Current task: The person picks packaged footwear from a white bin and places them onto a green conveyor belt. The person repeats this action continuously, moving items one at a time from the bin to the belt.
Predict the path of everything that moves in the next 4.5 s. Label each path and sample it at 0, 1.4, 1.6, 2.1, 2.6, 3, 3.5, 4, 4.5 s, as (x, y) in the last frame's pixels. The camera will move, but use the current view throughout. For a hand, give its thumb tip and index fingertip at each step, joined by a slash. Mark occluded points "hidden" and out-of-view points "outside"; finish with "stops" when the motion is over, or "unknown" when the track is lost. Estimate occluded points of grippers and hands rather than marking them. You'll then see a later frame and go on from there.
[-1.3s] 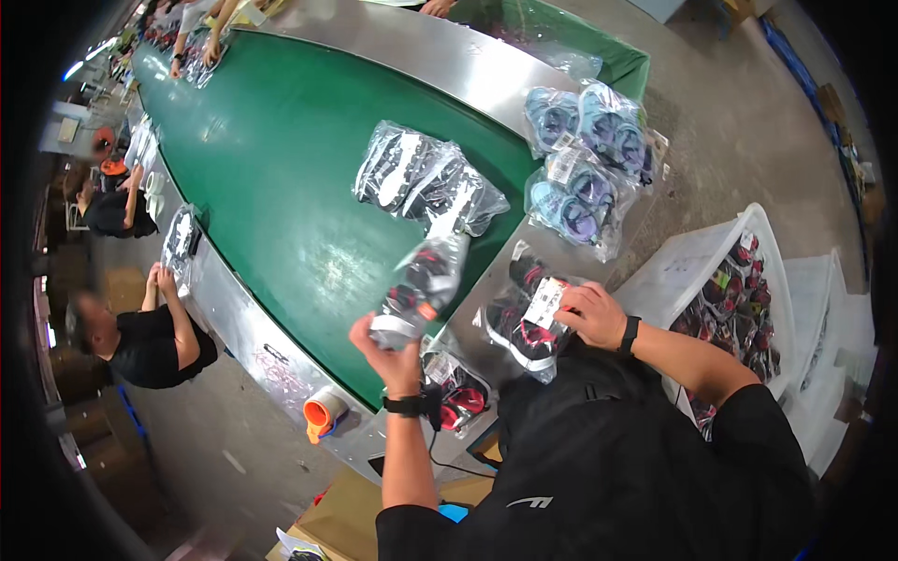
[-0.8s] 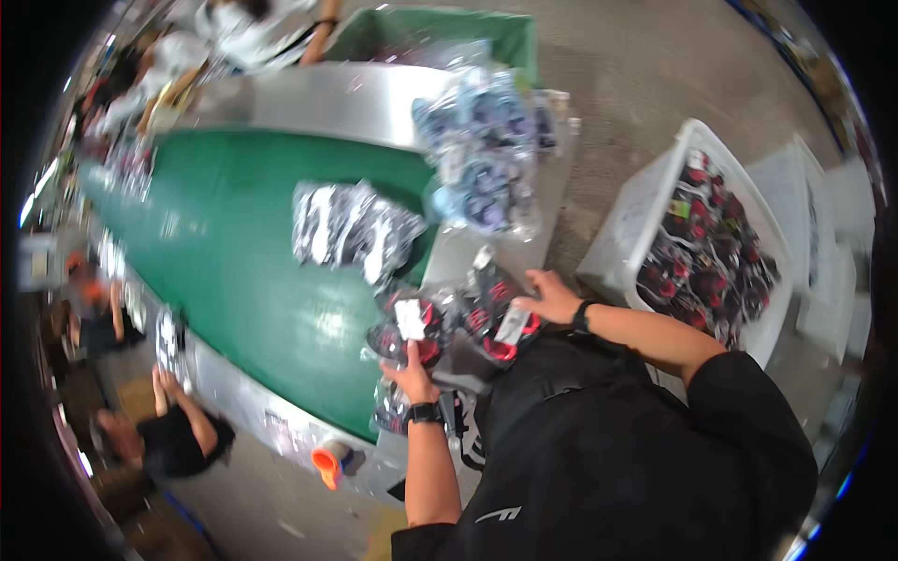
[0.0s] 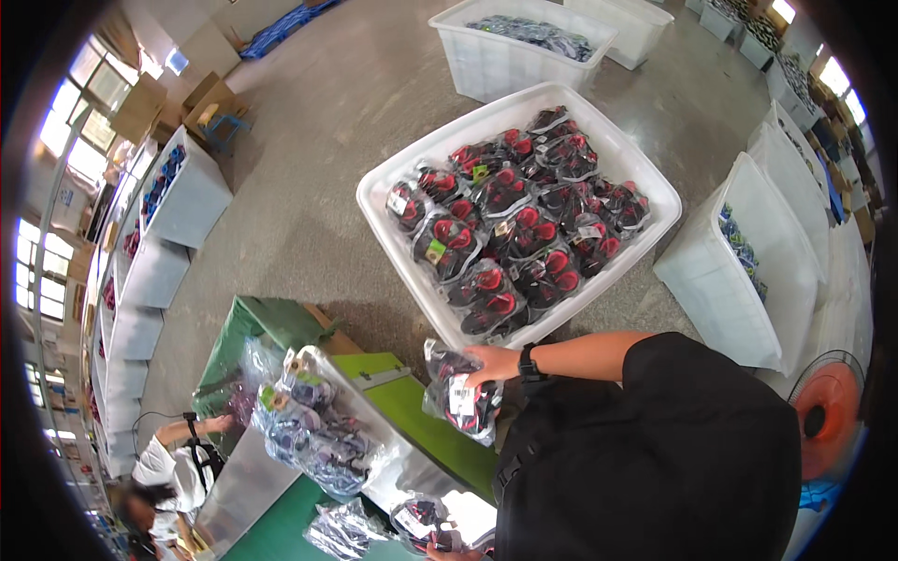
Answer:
bagged black and red sandals: (463, 391) (550, 114) stops
bagged black and red sandals: (425, 523) (481, 401) (491, 338) (556, 263) (587, 142) (579, 144) stops
left hand: (432, 534)/(430, 527) (493, 418)/(474, 417) (503, 354)/(473, 351) (521, 297)/(507, 292) (481, 384)/(472, 384) (495, 415)/(489, 416) (485, 421)/(477, 424) (465, 409)/(460, 411) (459, 424)/(456, 423)
right hand: (470, 386)/(464, 356) (544, 163)/(542, 168) (528, 234)/(524, 253) (571, 236)/(562, 242) (612, 136)/(607, 140) (616, 196)/(615, 203) (625, 228)/(635, 243) (633, 223)/(636, 224) (638, 222)/(642, 218)

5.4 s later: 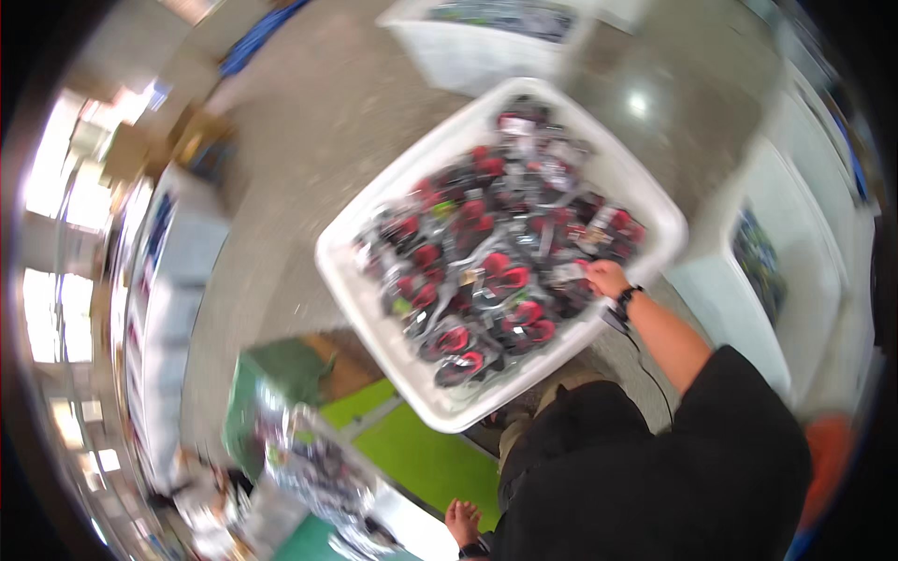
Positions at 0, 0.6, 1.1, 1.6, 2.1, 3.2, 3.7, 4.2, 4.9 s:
bagged black and red sandals: hidden (366, 537) (366, 537) (366, 537) (362, 534) (410, 520) (413, 524) (449, 444) (606, 191)
bagged black and red sandals: hidden (350, 547) (350, 547) (353, 540) (354, 545) (388, 558) outside (399, 542) (470, 427)
left hand: (458, 503)/(456, 499) (446, 557)/(447, 557) (361, 546)/(364, 551) (371, 541)/(378, 537) (372, 539)/(376, 538) (412, 553)/(415, 546) outside (402, 552)/(411, 542) (434, 466)/(445, 456)
right hand: (587, 273)/(589, 277) (469, 356)/(468, 354) (415, 447)/(415, 440) (371, 520)/(381, 506) (371, 526)/(366, 510) (415, 504)/(407, 475) (420, 504)/(425, 489) (461, 414)/(464, 415) (619, 189)/(617, 202)

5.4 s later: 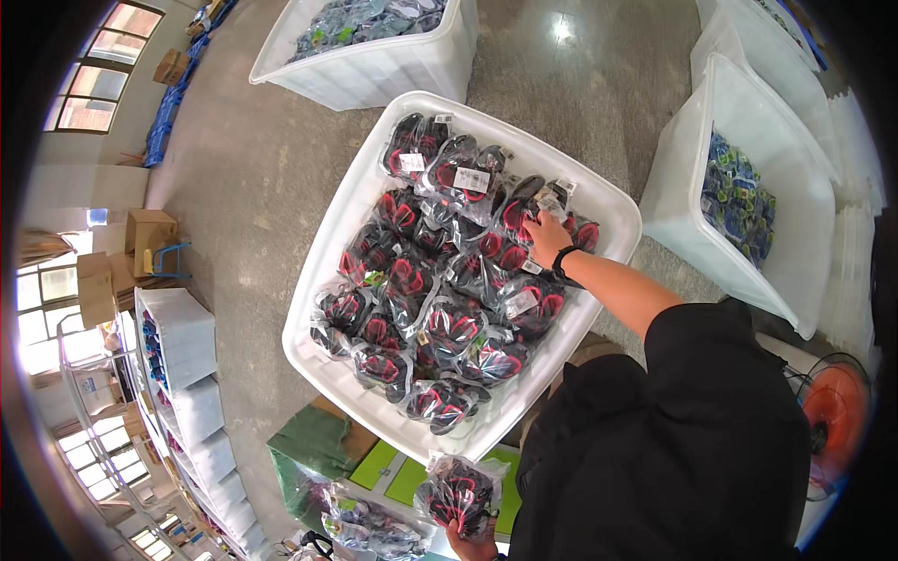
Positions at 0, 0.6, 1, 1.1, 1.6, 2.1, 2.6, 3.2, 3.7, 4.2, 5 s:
bagged black and red sandals: (460, 495) (467, 466) (475, 396) (486, 369) (532, 240) (543, 210) (530, 204) (521, 200) stops
bagged black and red sandals: outside outside outside outside outside outside outside outside outside outside (489, 554)
left hand: (450, 522)/(456, 511) (469, 500)/(469, 491) (463, 433)/(473, 423) (473, 406)/(480, 398) (498, 373)/(494, 357) (485, 442)/(482, 435) (486, 463)/(484, 457) (503, 453)/(502, 447) (508, 469)/(510, 464) (519, 512)/(521, 506) (500, 559)/(505, 553)
right hand: (536, 246)/(531, 225) (535, 232)/(536, 228) (523, 307)/(527, 308) (522, 332)/(521, 330) (571, 231)/(564, 208) (543, 230)/(545, 235) (535, 222)/(539, 227) (536, 318)/(540, 312) (523, 337)/(526, 330) (496, 328)/(499, 323) (438, 453)/(436, 445)

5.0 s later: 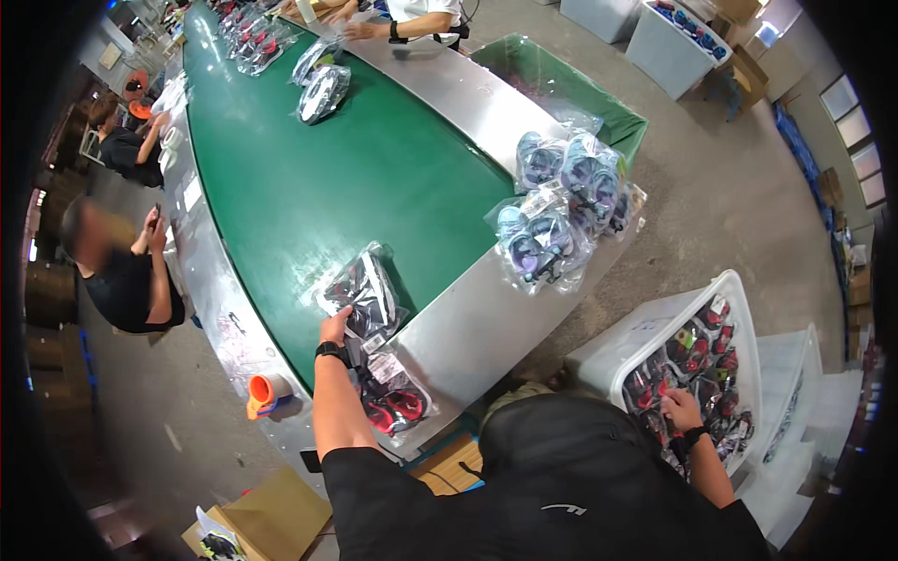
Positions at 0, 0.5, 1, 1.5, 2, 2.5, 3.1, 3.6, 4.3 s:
bagged black and red sandals: (391, 396) (391, 396) (391, 396) (400, 371) (410, 378) (439, 387) (547, 383) (625, 411) (673, 411)
bagged black and red sandals: (362, 293) (445, 311) (449, 333) (445, 325) (444, 320) (491, 332) (613, 376) (678, 464) (685, 505)
left hand: (347, 307)/(346, 312) (419, 351)/(416, 327) (361, 416)/(334, 415) (406, 400)/(376, 391) (385, 383)/(394, 377) (411, 381)/(432, 384) (505, 366)/(512, 371) (592, 391)/(585, 399) (673, 394)/(663, 402)
right hand: (665, 400)/(663, 397) (627, 372)/(627, 362) (513, 333)/(511, 315) (471, 336)/(483, 305) (475, 330)/(492, 323) (514, 336)/(512, 332) (624, 380)/(611, 385) (674, 481)/(664, 479) (673, 479)/(663, 475)

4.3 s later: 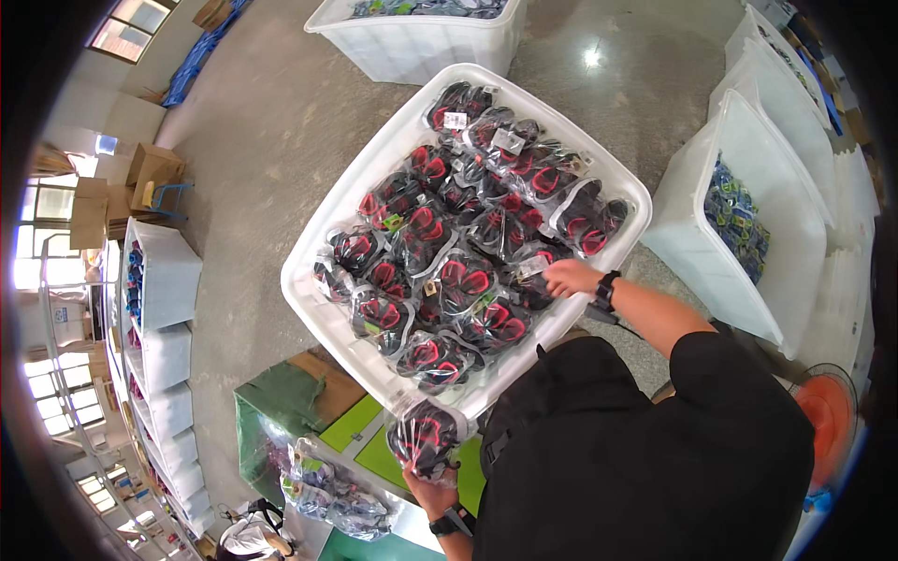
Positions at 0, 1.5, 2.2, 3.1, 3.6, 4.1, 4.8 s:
bagged black and red sandals: (427, 438) (419, 160) hidden hidden hidden hidden hidden
left hand: (408, 462)/(423, 449) (477, 489)/(479, 483) (468, 492)/(470, 486) (462, 518)/(463, 514) (461, 521)/(462, 513) (462, 520)/(461, 513) (460, 521)/(467, 518)
right hand: (545, 275)/(544, 279) (457, 227)/(463, 230) (482, 299)/(486, 299) (440, 385)/(442, 377) (450, 389)/(455, 385) (460, 390)/(465, 388) (458, 391)/(461, 389)

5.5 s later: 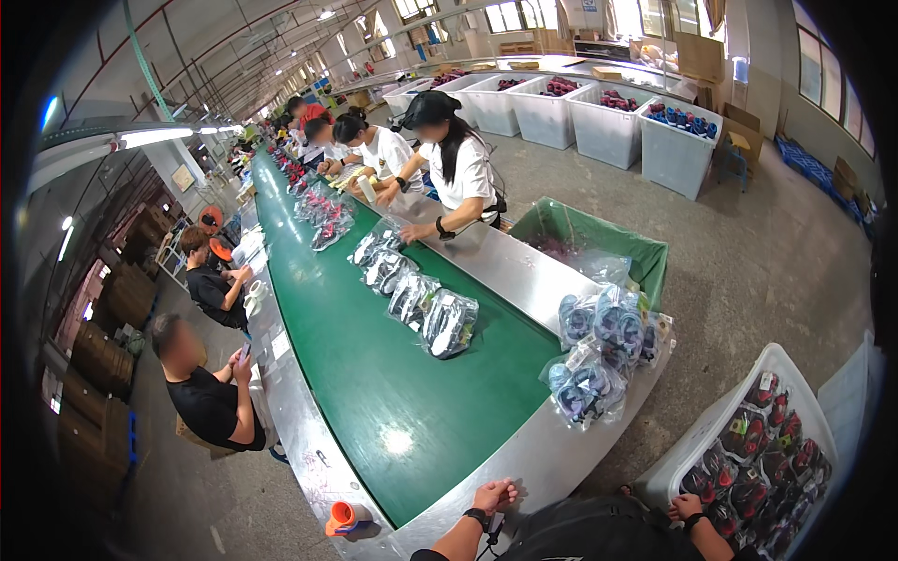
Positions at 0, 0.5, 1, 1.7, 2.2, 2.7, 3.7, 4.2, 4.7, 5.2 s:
left hand: (505, 479)/(507, 487) (500, 476)/(502, 487) (505, 481)/(510, 484) (502, 479)/(503, 487) (503, 483)/(510, 481) (503, 486)/(511, 481) (500, 486)/(508, 481) (518, 480)/(524, 477) (578, 463)/(573, 472) (515, 427)/(516, 434)

